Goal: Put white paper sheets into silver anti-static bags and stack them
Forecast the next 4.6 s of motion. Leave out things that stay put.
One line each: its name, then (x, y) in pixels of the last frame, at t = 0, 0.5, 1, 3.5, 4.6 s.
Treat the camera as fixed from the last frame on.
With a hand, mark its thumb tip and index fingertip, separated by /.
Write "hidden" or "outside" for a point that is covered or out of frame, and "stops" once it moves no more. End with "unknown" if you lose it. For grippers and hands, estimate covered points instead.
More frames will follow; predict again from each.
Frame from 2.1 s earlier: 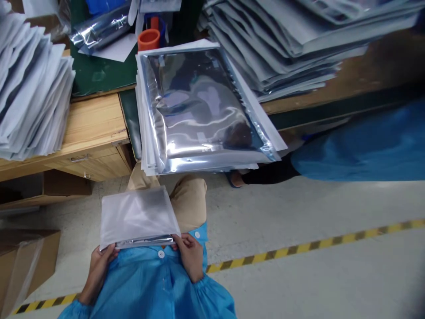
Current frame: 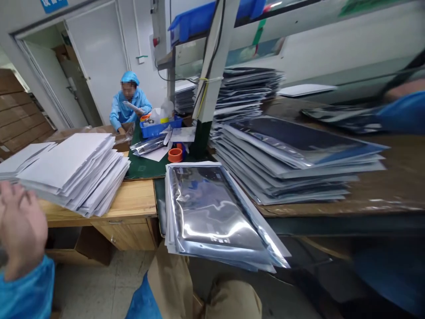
silver anti-static bag: (212, 209) (208, 196) (215, 193) (277, 290) (235, 239)
white paper sleeve: hidden hidden hidden (207, 174) (179, 191)
left hand: (36, 190)/(0, 174) (177, 194)/(173, 199) (197, 184)/(188, 176) (187, 204)/(204, 186) (167, 242)/(173, 242)

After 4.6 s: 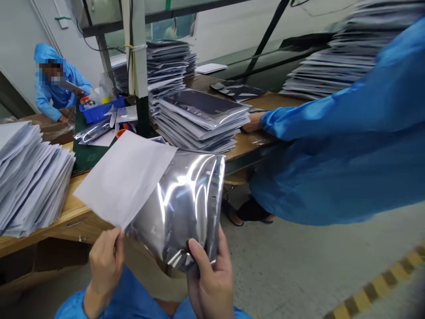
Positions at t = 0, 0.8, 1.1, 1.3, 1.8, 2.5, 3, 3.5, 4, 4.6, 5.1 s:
silver anti-static bag: (176, 206) (176, 201) (178, 206) (188, 208) (208, 204) (204, 215) (175, 248) (144, 282) outside outside outside
white paper sleeve: (125, 179) (125, 185) (121, 190) (137, 183) (144, 185) (138, 191) (144, 191) (100, 238) (117, 267) (135, 299) (134, 272)
left hand: (122, 233)/(126, 231) (126, 232)/(129, 236) (107, 221)/(118, 231) (111, 221)/(124, 222) (120, 239)/(129, 249) (104, 232)/(105, 223) (99, 235)/(99, 224) (54, 274)/(57, 270) (99, 282)/(100, 282) outside (115, 316)/(112, 308)
right hand: (196, 237)/(213, 220) (182, 237)/(207, 224) (186, 247)/(210, 232) (182, 258)/(216, 245) (184, 263)/(226, 253) (167, 300)/(183, 281) unknown

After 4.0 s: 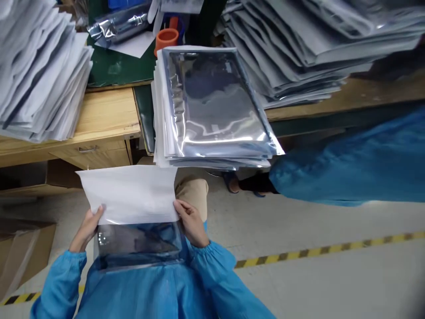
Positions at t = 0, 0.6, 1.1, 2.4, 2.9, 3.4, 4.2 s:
silver anti-static bag: (138, 241) (168, 265) (145, 236) hidden hidden hidden hidden
white paper sleeve: (131, 195) (146, 223) (147, 204) hidden hidden hidden hidden
silver anti-static bag: (214, 105) (214, 105) (214, 105) (214, 105) (214, 105) (209, 97) (220, 70)
left hand: (106, 204)/(106, 204) (117, 238)/(120, 241) (122, 230)/(116, 224) unknown
right hand: (175, 202)/(169, 201) (186, 240)/(183, 242) (175, 224)/(179, 214) unknown

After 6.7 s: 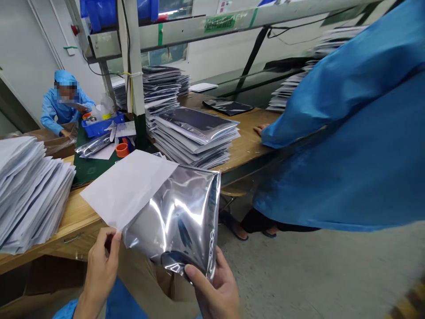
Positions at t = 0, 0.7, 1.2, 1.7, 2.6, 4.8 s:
silver anti-static bag: hidden (168, 218) (171, 217) (137, 302) outside hidden
white paper sleeve: (129, 186) (124, 190) (122, 198) (102, 248) (134, 295) hidden
left hand: (118, 234)/(118, 237) (111, 241)/(114, 243) (112, 257)/(117, 263) (73, 293)/(72, 281) outside unknown

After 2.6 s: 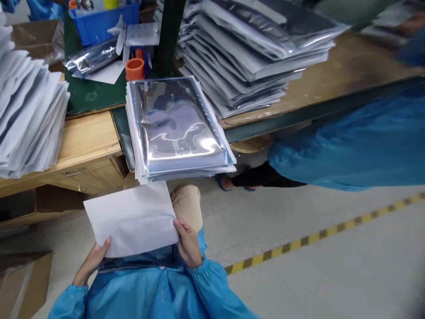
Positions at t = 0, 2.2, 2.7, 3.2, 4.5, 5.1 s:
white paper sleeve: (133, 220) hidden outside outside stops
white paper sleeve: hidden hidden hidden hidden (137, 114) (156, 95)

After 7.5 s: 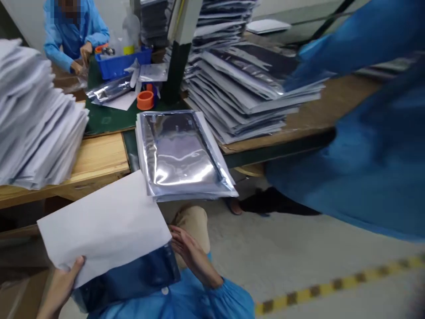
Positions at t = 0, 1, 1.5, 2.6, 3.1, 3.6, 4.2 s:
silver anti-static bag: (129, 275) (177, 291) (138, 276) hidden hidden hidden hidden
white paper sleeve: (105, 227) (138, 249) (134, 239) hidden hidden outside outside
silver anti-static bag: (183, 153) (183, 153) (183, 153) (183, 153) (183, 153) (182, 153) (187, 137)
left hand: (82, 249)/(78, 242) (117, 269)/(120, 270) (113, 268)/(110, 258) unknown
right hand: (184, 230)/(172, 226) (182, 266)/(183, 266) (167, 267)/(168, 249) unknown

